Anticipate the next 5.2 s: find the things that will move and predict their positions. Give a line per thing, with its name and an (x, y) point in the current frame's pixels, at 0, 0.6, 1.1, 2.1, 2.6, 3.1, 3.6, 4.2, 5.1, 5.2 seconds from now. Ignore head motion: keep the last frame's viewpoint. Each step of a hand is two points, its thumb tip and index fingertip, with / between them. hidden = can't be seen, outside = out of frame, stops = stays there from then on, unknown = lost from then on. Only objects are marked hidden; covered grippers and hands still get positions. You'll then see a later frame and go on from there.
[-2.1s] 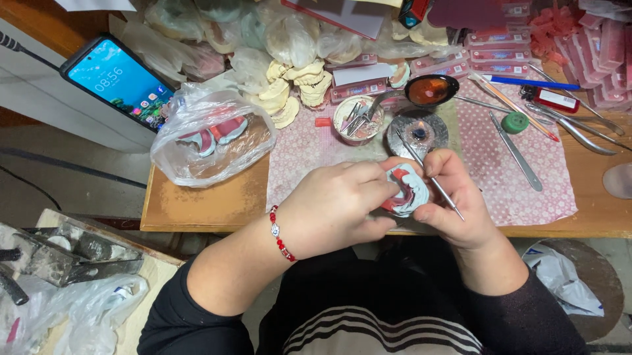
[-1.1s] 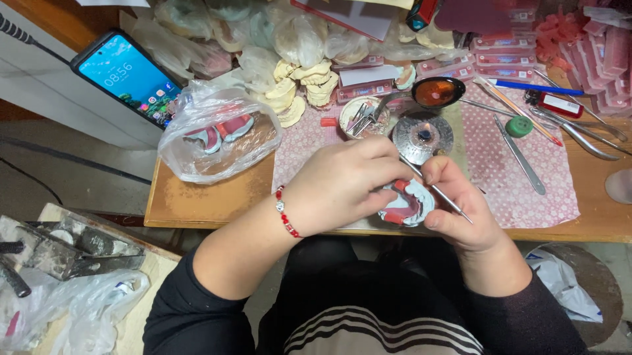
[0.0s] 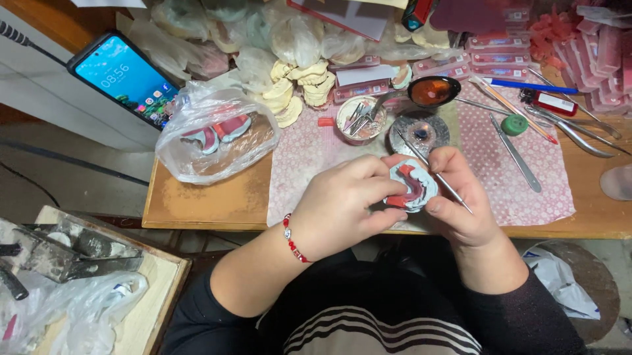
light blue dental cast: (415, 185) (412, 189) (411, 189) (449, 182) (489, 178) (490, 168) (500, 154) stops
pink denture base with red wax blocks: (407, 188) (401, 192) (401, 191) (356, 165) (370, 183) (362, 172) (375, 179) (389, 192) (399, 158) (396, 158)
metal wax carving tool: (437, 176) (434, 179) (433, 180) (491, 173) (527, 173) (536, 160) (503, 200) (441, 201) (490, 164) (488, 162)
left hand: (402, 214)/(403, 190) (402, 208)/(395, 205) (398, 212)/(400, 197) (359, 183)/(356, 175) (370, 194)/(374, 187) (366, 183)/(368, 179) (372, 186)/(372, 181) (388, 199)/(398, 154) (392, 156)/(392, 158) (386, 156)/(391, 154)
right hand: (431, 204)/(435, 171) (426, 206)/(432, 172) (421, 211)/(434, 173) (442, 209)/(487, 179) (490, 201)/(523, 176) (486, 184)/(524, 172) (484, 202)/(488, 196) (395, 213)/(427, 209) (505, 156)/(476, 150) (503, 153)/(475, 148)

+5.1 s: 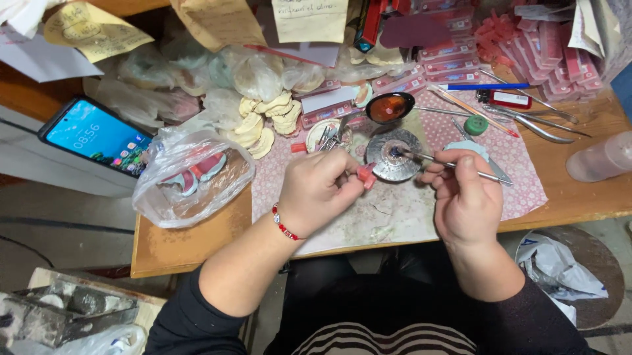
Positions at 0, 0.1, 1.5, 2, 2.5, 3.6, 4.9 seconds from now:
metal wax carving tool: (454, 166) (453, 164) (440, 171) (422, 186) (424, 186) (421, 191) (436, 171)
left hand: (358, 174)/(356, 176) (353, 174)/(357, 171) (361, 168)/(342, 165) (354, 168)/(343, 167) (354, 167)/(343, 168) (354, 171)/(343, 170) (355, 170)/(348, 151)
right hand: (465, 157)/(440, 154) (464, 154)/(439, 152) (450, 164)/(429, 163) (428, 184)/(410, 181) (437, 187)/(415, 183) (426, 194)/(407, 191) (418, 186)/(419, 175)

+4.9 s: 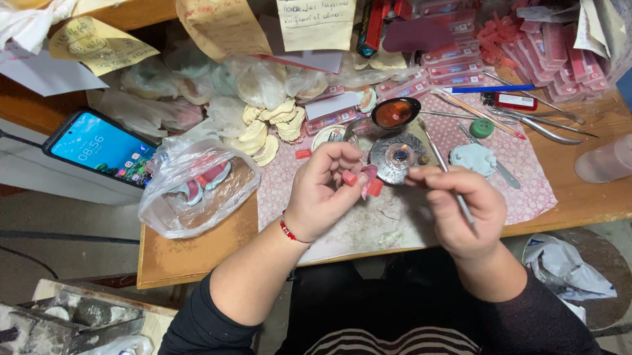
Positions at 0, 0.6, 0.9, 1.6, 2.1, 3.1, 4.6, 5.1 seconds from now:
pink denture base with red wax blocks: (366, 181) (383, 192) (382, 199) (363, 176) stops
metal wax carving tool: (448, 177) (431, 183) (417, 197) (461, 124) (460, 131) (463, 151) (467, 152) (462, 155)
left hand: (364, 177)/(357, 158) (368, 183)/(376, 175) (382, 222)/(382, 191) (371, 198)/(368, 177) (370, 198)/(368, 175) (371, 194)/(372, 171) (370, 196)/(371, 177) (373, 197)/(372, 176)
right hand: (429, 193)/(431, 181) (392, 191)/(414, 196) (390, 197)/(398, 211) (462, 120)/(451, 113) (462, 127)/(454, 124) (464, 143)/(453, 144) (466, 145)/(456, 145) (467, 153)/(452, 150)

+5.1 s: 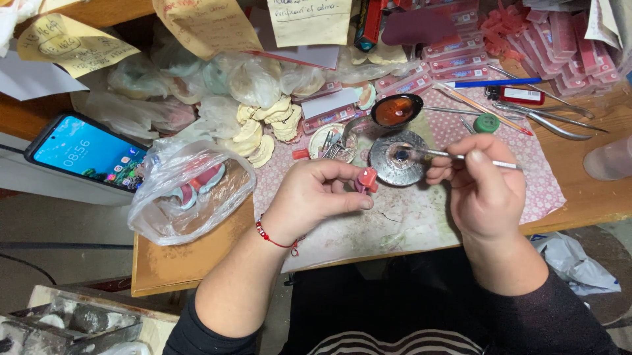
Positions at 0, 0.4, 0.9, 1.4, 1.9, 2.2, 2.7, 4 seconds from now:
metal wax carving tool: (464, 158) (444, 187) (447, 189) (455, 134) (442, 186) (434, 192) (442, 185) (434, 196)
right hand: (469, 156)/(454, 152) (448, 193)/(426, 180) (446, 193)/(424, 181) (454, 128)/(439, 123) (439, 189)/(420, 177) (434, 199)/(416, 185) (445, 191)/(427, 177) (432, 203)/(415, 187)

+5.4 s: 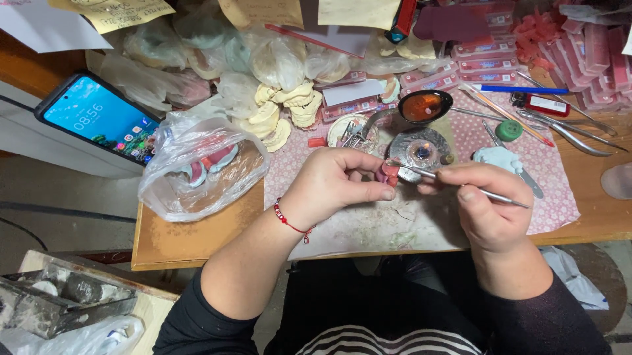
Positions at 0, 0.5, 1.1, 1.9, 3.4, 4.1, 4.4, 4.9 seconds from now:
pink denture base with red wax blocks: (388, 174) (388, 172) (388, 170) (388, 173) (384, 171) (385, 170) (389, 186) (393, 215)
metal wax carving tool: (460, 184) (469, 182) (465, 194) (461, 184) (503, 140) (507, 153) (491, 175) (459, 204)
left hand: (393, 194)/(394, 173) (391, 193)/(393, 174) (390, 193)/(392, 171) (391, 195)/(394, 171) (389, 195)/(390, 173) (388, 192)/(390, 173) (390, 212)/(396, 190) (384, 239)/(397, 206)
right hand: (462, 190)/(444, 174) (469, 185)/(451, 168) (469, 203)/(450, 185) (467, 192)/(448, 172) (499, 135)/(485, 123) (500, 151)/(494, 140) (472, 190)/(468, 177) (416, 223)/(448, 214)

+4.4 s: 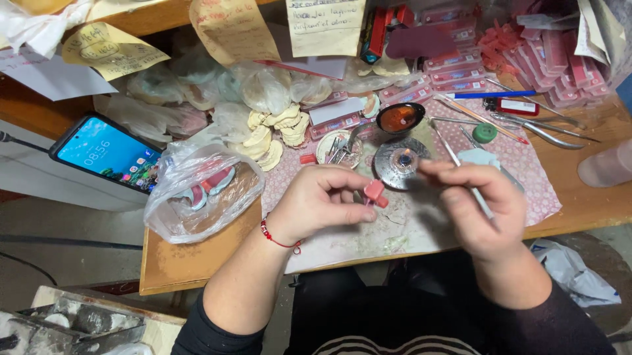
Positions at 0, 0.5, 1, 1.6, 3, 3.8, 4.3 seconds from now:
pink denture base with red wax blocks: (373, 193) (378, 219) (388, 222) (381, 205) (361, 174) (367, 181) (372, 187)
metal wax carving tool: (464, 176) (435, 204) (452, 216) (422, 186) (464, 176) (465, 176) (471, 188)
left hand: (377, 217)/(381, 197) (372, 242)/(381, 211) (377, 254)/(391, 206) (372, 199)/(379, 191) (355, 169)/(354, 170) (361, 174)/(360, 174) (367, 179)/(369, 178)
right hand: (449, 190)/(444, 179) (399, 225)/(425, 213) (410, 227)/(435, 232) (385, 202)/(416, 190) (460, 170)/(441, 164) (464, 171)/(445, 164) (466, 184)/(442, 172)

